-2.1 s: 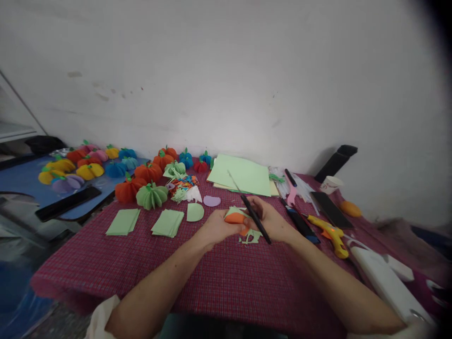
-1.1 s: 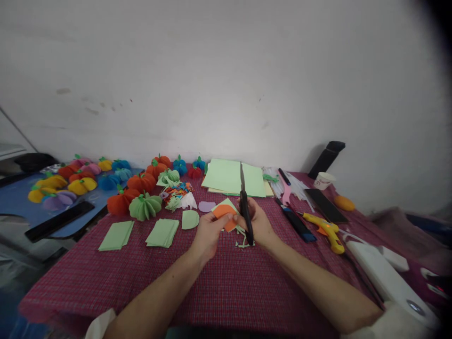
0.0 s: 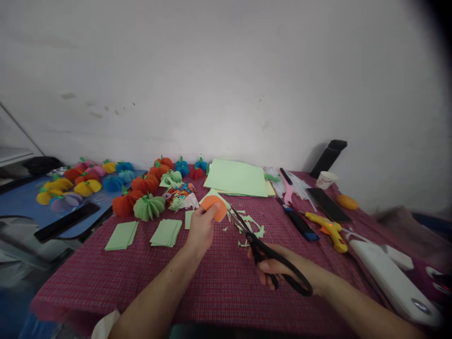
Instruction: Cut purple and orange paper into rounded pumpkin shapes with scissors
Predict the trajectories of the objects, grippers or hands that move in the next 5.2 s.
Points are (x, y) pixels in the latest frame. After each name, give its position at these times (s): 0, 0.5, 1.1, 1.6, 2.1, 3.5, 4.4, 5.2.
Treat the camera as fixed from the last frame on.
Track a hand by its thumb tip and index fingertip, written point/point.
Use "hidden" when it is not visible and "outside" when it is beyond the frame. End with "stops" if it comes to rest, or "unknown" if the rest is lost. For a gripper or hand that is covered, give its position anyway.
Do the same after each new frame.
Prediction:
black-handled scissors: (256, 243) (250, 237) (245, 232) (245, 231) (245, 230) (250, 230) stops
orange paper template: (215, 208) (218, 210) (219, 212) (220, 212) (220, 212) (222, 213) (227, 217) (228, 218)
folded light green paper: (214, 202) (217, 203) (218, 205) (219, 205) (219, 205) (221, 207) (227, 210) (228, 212)
left hand: (220, 205)/(219, 202) (223, 207)/(221, 204) (225, 209)/(224, 208) (227, 209)/(225, 207) (226, 210)/(225, 207) (229, 211)/(228, 209) (232, 215)/(233, 212) (235, 217)/(235, 214)
right hand: (262, 266)/(254, 260) (252, 258)/(245, 253) (240, 249)/(239, 240) (242, 246)/(240, 239) (240, 245)/(239, 238) (248, 245)/(245, 241) stops

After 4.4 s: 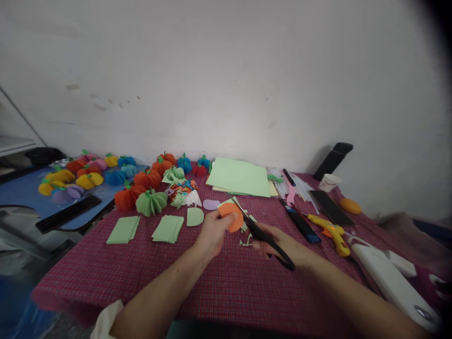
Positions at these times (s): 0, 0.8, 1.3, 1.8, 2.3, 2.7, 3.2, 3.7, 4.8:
black-handled scissors: (257, 232) (257, 231) (260, 232) (263, 233) (264, 233) (268, 233) (268, 233) (269, 234) (256, 211)
orange paper template: (231, 216) (232, 217) (233, 218) (236, 220) (238, 223) (239, 223) (239, 225) (240, 226) (243, 232)
folded light green paper: (232, 209) (232, 210) (233, 210) (236, 212) (238, 214) (239, 215) (239, 216) (240, 218) (242, 221)
left hand: (237, 214)/(237, 211) (240, 216)/(239, 213) (241, 216)/(240, 214) (242, 219)/(241, 216) (244, 223)/(244, 220) (246, 224)/(246, 221) (246, 225)/(247, 221) (248, 227)/(248, 224) (249, 234)/(251, 232)
right hand: (253, 245)/(249, 239) (254, 246)/(250, 240) (258, 246)/(255, 242) (262, 248)/(256, 241) (263, 248)/(257, 241) (267, 248)/(262, 243) (269, 248)/(261, 242) (272, 248)/(265, 245) (251, 231)/(249, 212)

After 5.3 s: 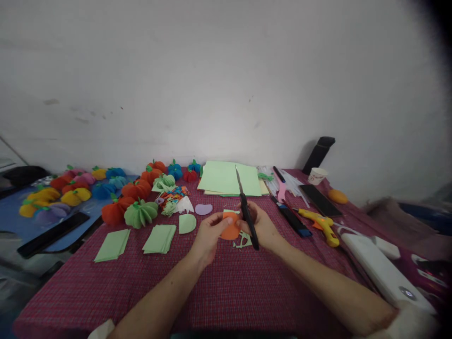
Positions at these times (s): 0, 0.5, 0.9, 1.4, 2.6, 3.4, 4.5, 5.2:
black-handled scissors: (245, 207) (242, 211) (257, 231) (251, 236) (250, 236) (255, 235) (260, 232) (262, 225)
orange paper template: (230, 227) (227, 229) (228, 233) (227, 233) (225, 234) (227, 235) stops
folded light green paper: (230, 218) (227, 219) (227, 222) (227, 223) (225, 223) (227, 225) (230, 228) hidden
left hand: (231, 220)/(233, 215) (230, 219)/(231, 221) (230, 222)/(229, 224) (231, 223)/(229, 225) (230, 222)/(228, 225) (233, 225)/(229, 228) stops
right hand: (236, 226)/(239, 209) (231, 230)/(235, 212) (263, 250)/(251, 239) (255, 254)/(244, 245) (255, 253)/(246, 246) (259, 250)/(249, 245) (265, 247)/(254, 241) (259, 234)/(257, 222)

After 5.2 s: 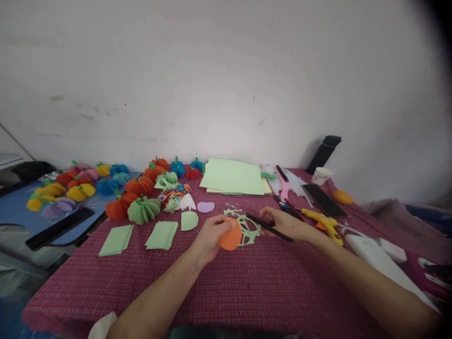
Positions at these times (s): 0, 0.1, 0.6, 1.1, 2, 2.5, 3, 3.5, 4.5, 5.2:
orange paper template: (230, 234) (229, 232) (223, 222) (225, 211) (226, 209) (225, 211) (224, 214) (223, 214) (229, 234) (231, 237)
folded light green paper: hidden hidden hidden hidden hidden hidden hidden hidden (212, 203) (225, 211)
left hand: (237, 224)/(233, 226) (235, 221)/(232, 225) (224, 212)/(225, 213) (217, 205)/(220, 205) (221, 207)/(224, 209) (221, 208)/(223, 213) (219, 208)/(222, 213) (220, 207)/(223, 212) (204, 201)/(201, 199) (218, 207)/(215, 206)
right hand: (261, 233)/(259, 221) (262, 229)/(262, 219) (250, 217)/(251, 222) (226, 212)/(229, 215) (233, 208)/(229, 213) (230, 211)/(227, 213) (228, 214)/(226, 217) (229, 214)/(224, 216) (231, 231)/(236, 235) (227, 206)/(225, 208)

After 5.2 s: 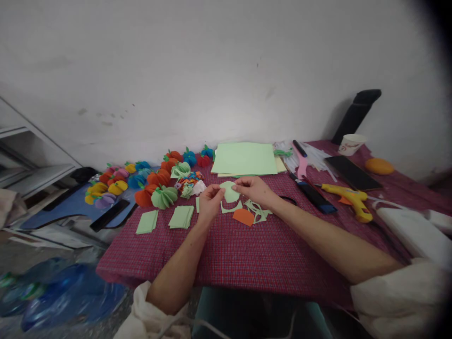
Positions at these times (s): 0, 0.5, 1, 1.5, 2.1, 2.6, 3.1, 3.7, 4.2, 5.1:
orange paper template: (244, 217) (244, 217) (244, 217) (244, 217) (244, 217) (244, 217) (244, 218) (254, 192) (250, 200) (248, 203)
folded light green paper: (230, 192) (206, 199) (201, 203) (204, 205) stops
folded light green paper: (181, 217) (181, 217) (181, 217) (181, 217) (181, 217) (181, 217) (184, 209) (243, 190) (245, 196) (246, 198)
left hand: (224, 189)/(222, 189) (247, 221)/(249, 213) (246, 223)/(251, 215) (207, 205)/(206, 195) (182, 222)/(173, 216) (176, 223)/(176, 213) (182, 217)/(183, 216) (247, 199)/(248, 201) (242, 201)/(247, 201) (244, 202)/(247, 208)
right hand: (233, 187)/(232, 189) (210, 195)/(213, 198) (205, 200)/(207, 200) (240, 198)/(237, 195) (245, 216)/(242, 207) (243, 221)/(241, 208) (246, 214)/(246, 214) (260, 190)/(257, 190) (253, 198)/(254, 199) (251, 201)/(250, 201)

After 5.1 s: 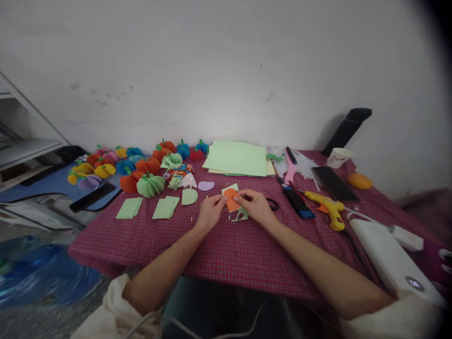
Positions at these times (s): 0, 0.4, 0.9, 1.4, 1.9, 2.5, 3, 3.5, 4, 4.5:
orange paper template: (232, 200) (231, 200) (231, 201) (231, 201) (232, 202) (233, 208) (234, 211) (236, 210) (236, 222) (225, 197)
folded light green paper: (230, 195) (231, 195) (231, 195) (231, 195) (232, 196) (233, 201) (234, 204) (236, 204) (234, 215) (225, 194)
left hand: (228, 198)/(231, 204) (227, 198)/(230, 206) (228, 198)/(229, 207) (228, 198)/(229, 207) (228, 199)/(231, 207) (233, 206)/(232, 203) (234, 214)/(235, 211) (234, 213)/(236, 211) (235, 224)/(225, 223) (227, 199)/(230, 196)
right hand: (235, 198)/(234, 198) (235, 199)/(234, 200) (236, 199)/(234, 197) (236, 199)/(235, 200) (235, 198)/(237, 201) (234, 204)/(239, 208) (236, 208)/(241, 211) (239, 207)/(240, 210) (237, 219)/(239, 222) (238, 193)/(239, 202)

